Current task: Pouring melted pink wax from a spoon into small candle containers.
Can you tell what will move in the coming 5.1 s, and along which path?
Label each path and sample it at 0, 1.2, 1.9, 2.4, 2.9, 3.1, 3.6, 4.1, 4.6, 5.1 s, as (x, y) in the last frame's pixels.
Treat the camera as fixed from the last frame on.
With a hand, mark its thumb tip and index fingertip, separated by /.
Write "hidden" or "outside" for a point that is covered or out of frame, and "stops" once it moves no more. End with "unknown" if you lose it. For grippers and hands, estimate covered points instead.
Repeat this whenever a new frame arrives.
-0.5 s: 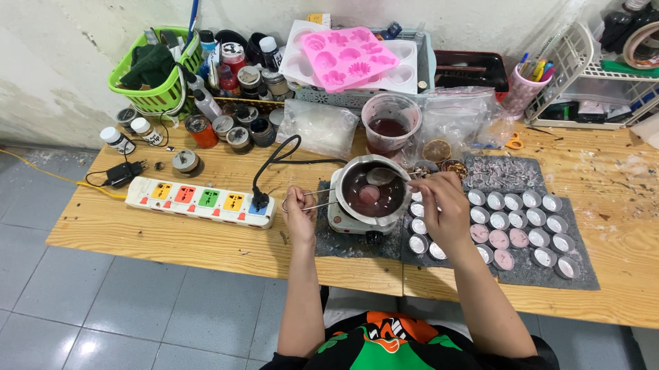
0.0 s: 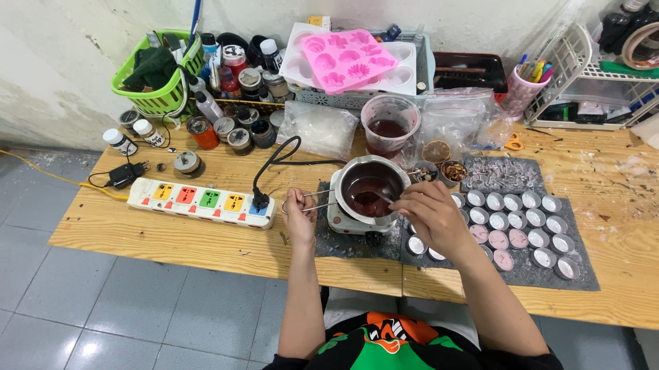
metal spoon: (389, 200) (373, 190) (391, 190) (390, 184) (390, 197) (390, 193) (394, 171) (375, 188) (383, 194) (387, 190)
round pink wax piece: (367, 198) hidden (351, 198) (358, 190) (355, 195) (354, 196) (351, 201) (357, 190) (356, 186) (355, 196)
right hand: (399, 210)/(396, 203) (390, 202)/(386, 194) (405, 187)/(399, 189) (415, 175)/(405, 177) (409, 187)/(402, 191) (414, 179)/(402, 185) (430, 173)/(419, 173) (393, 203)/(389, 195) (399, 199)/(395, 195) (405, 187)/(402, 187)

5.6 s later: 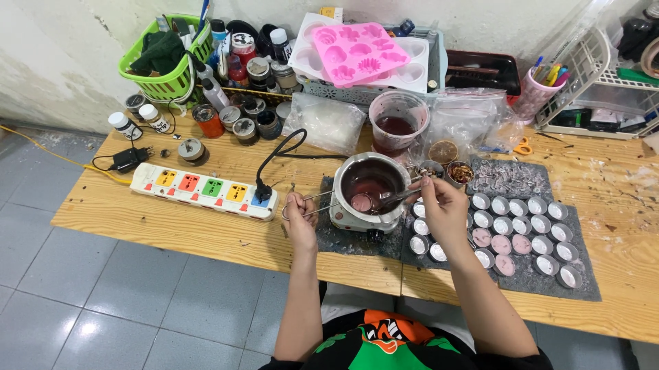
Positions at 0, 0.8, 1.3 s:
metal spoon: (398, 196) (409, 188) (409, 188)
round pink wax piece: (361, 202) (366, 190) (366, 190)
right hand: (423, 180)/(411, 186) (454, 232)/(465, 226) (448, 188)/(439, 170)

